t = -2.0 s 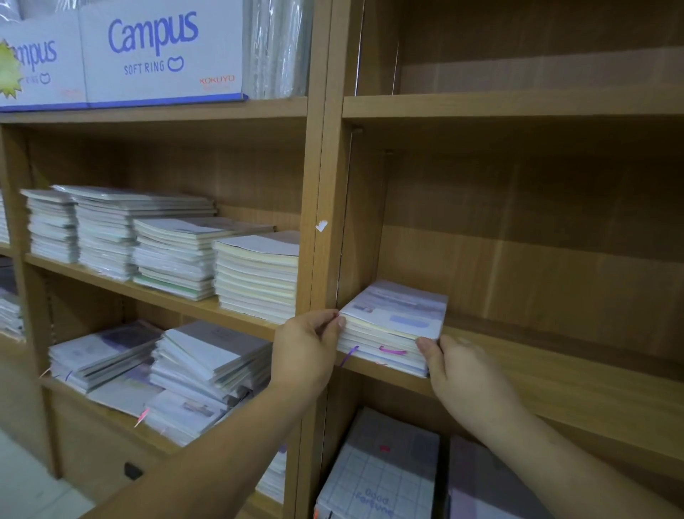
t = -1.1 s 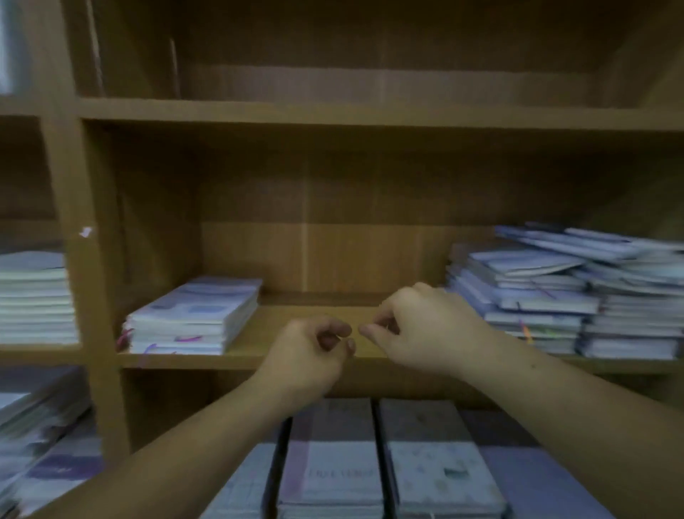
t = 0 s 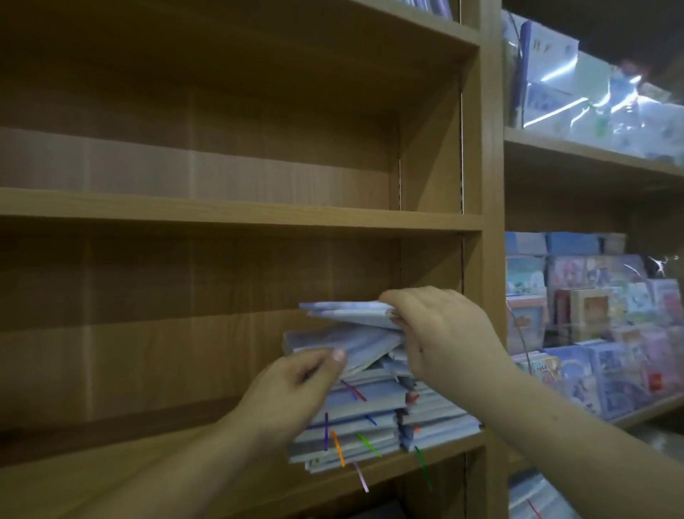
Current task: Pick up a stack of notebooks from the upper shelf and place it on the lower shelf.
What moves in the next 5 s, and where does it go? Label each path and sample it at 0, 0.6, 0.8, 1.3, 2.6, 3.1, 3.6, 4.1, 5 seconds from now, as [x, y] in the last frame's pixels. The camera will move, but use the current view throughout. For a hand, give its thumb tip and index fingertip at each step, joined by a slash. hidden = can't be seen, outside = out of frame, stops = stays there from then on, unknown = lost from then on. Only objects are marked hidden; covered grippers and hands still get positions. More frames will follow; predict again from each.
blue notebook stack with photo-collage cover: [358, 314] [312, 379] [287, 377] [131, 400] [74, 494] [21, 518] [11, 508] stops
left hand: [348, 341]/[346, 376] [281, 413]/[280, 400] [225, 416]/[223, 393] outside outside outside outside outside outside
right hand: [405, 336]/[386, 305] [330, 401]/[338, 371] [318, 395]/[341, 344] [158, 447]/[169, 390] [129, 484]/[110, 515] outside outside outside outside

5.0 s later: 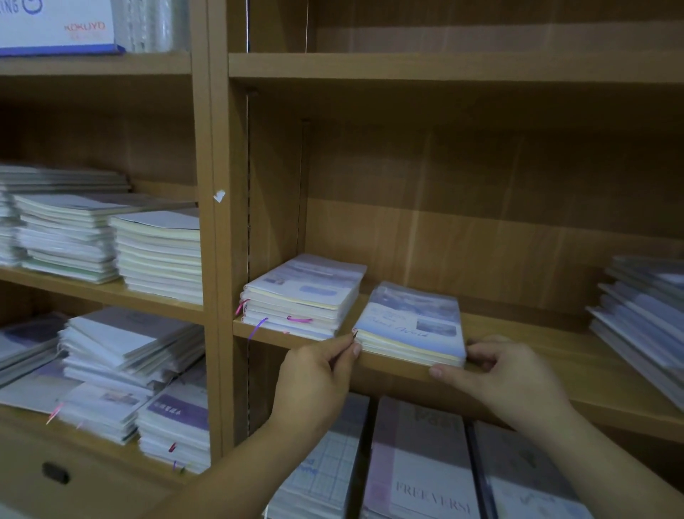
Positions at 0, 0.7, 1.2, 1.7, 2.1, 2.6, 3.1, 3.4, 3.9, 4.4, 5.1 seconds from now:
notebook stack with snowy mountain cover: [657, 273] [657, 273] [657, 273] [657, 273] [657, 273] [665, 291] [668, 281] [588, 230] [525, 295] [533, 312] [461, 277]
left hand: [355, 344]/[360, 333] [357, 337]/[359, 325] [354, 343]/[358, 334] [365, 358]/[368, 346] [544, 373]/[561, 372] outside outside [659, 260]/[635, 249] [527, 325]/[513, 319] [507, 345]/[490, 311] [413, 272]/[412, 296]
right hand: [434, 368]/[453, 365] [439, 361]/[459, 375] [439, 371]/[452, 369] [457, 368]/[487, 386] [652, 344]/[640, 338] outside outside outside [613, 324]/[613, 295] [603, 364]/[608, 352] [516, 294]/[509, 310]

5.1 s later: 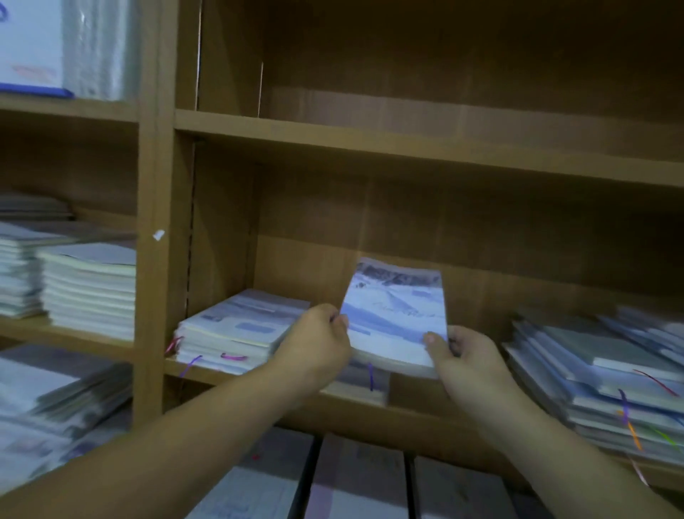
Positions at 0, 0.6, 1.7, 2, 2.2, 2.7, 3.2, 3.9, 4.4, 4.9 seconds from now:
notebook stack with snowy mountain cover: [395, 314] [358, 340] [350, 344] stops
notebook stack with white text cover: [654, 330] [654, 330] [654, 330] [654, 330] [654, 330] [654, 330] [654, 330] [654, 330] [654, 330] outside
left hand: [340, 312]/[338, 334] [307, 319]/[304, 336] [294, 374]/[292, 336] [295, 371]/[298, 343] [296, 371]/[297, 346] [293, 356]/[294, 341] [289, 368]/[298, 350] [443, 400]/[451, 393] [631, 356]/[634, 353] outside
right hand: [427, 332]/[423, 346] [384, 338]/[382, 364] [356, 390]/[366, 390] [359, 392]/[377, 404] [361, 391]/[384, 408] [372, 375]/[375, 387] [373, 382]/[377, 390] [510, 384]/[512, 386] outside outside

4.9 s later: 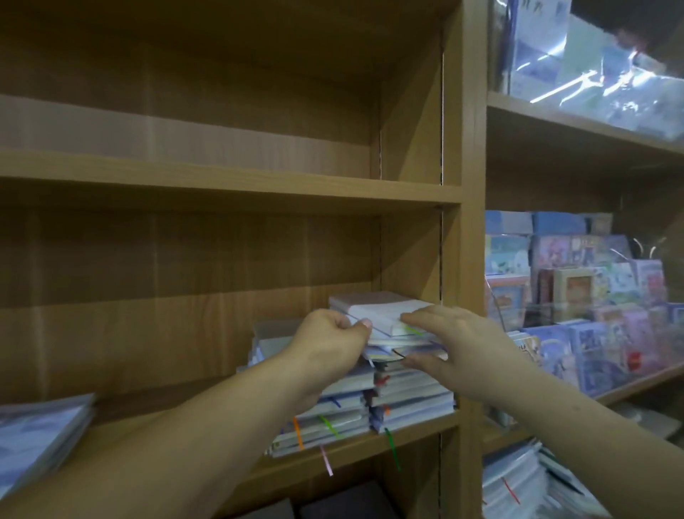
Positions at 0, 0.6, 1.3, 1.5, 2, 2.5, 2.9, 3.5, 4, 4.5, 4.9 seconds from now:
notebook stack with white text cover: [385, 319] [382, 309] [273, 328] [109, 325] outside outside outside outside outside [113, 454] [62, 502]
left hand: [366, 316]/[359, 342] [388, 331]/[383, 321] [224, 350]/[230, 327] [78, 390]/[68, 321] outside outside outside outside outside [61, 480]/[64, 511] outside
right hand: [400, 356]/[397, 311] [424, 309]/[410, 321] [296, 373]/[338, 306] [150, 386]/[201, 312] outside/[26, 331] outside/[48, 316] outside/[25, 302] outside/[39, 366] [14, 418]/[44, 316] [188, 441]/[200, 412] [142, 487]/[169, 478]

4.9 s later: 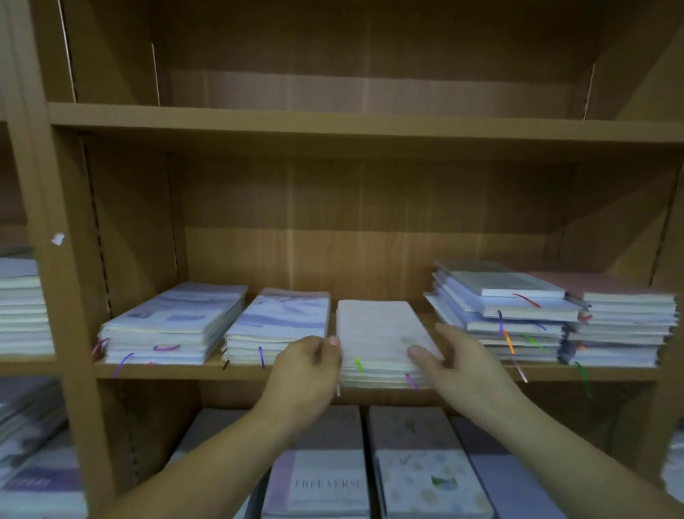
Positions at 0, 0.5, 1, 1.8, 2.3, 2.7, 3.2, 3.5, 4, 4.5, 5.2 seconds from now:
notebook stack with gray-green cover: [504, 285] [504, 285] [504, 285] [504, 285] [504, 285] [504, 285] [504, 285] [504, 285] [504, 285] [504, 285] [484, 289]
left hand: [337, 334]/[333, 367] [347, 395]/[331, 347] [336, 388]/[347, 345] [339, 383]/[339, 336] [342, 396]/[340, 340] [264, 383]/[276, 362] [216, 382]/[227, 334] [224, 375]/[228, 330] [229, 378]/[227, 331] [314, 342]/[330, 320] [480, 290]/[483, 291]
right hand: [410, 347]/[421, 347] [373, 384]/[392, 333] [384, 381]/[403, 329] [390, 365]/[410, 321] [389, 360]/[410, 320] [357, 356]/[372, 310] [272, 344]/[284, 315] [273, 343]/[283, 323] [273, 347]/[279, 337] [340, 320]/[343, 307] [539, 310]/[530, 273]

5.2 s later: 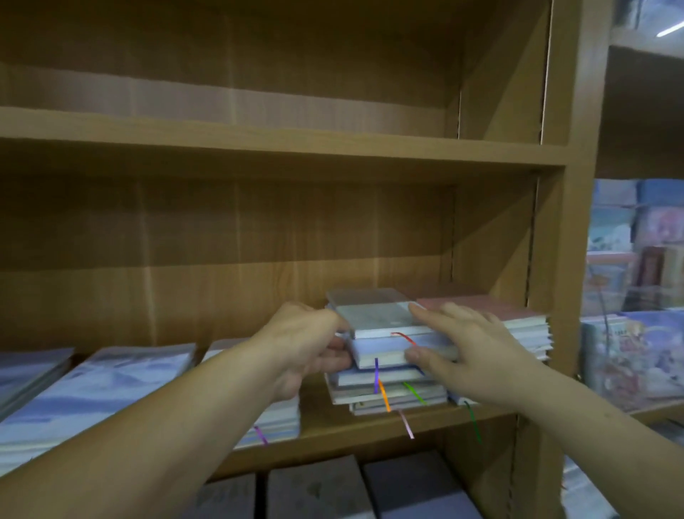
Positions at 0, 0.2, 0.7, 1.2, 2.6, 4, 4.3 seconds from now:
notebook stack with gray-green cover: [379, 319] [382, 320] [402, 320] [259, 286] [7, 342] outside outside
left hand: [349, 333]/[352, 334] [351, 325]/[357, 327] [387, 337]/[387, 342] [133, 355]/[132, 322] outside outside outside
right hand: [409, 355]/[408, 305] [414, 349]/[407, 316] [456, 332]/[450, 329] [246, 349]/[255, 296] outside outside outside

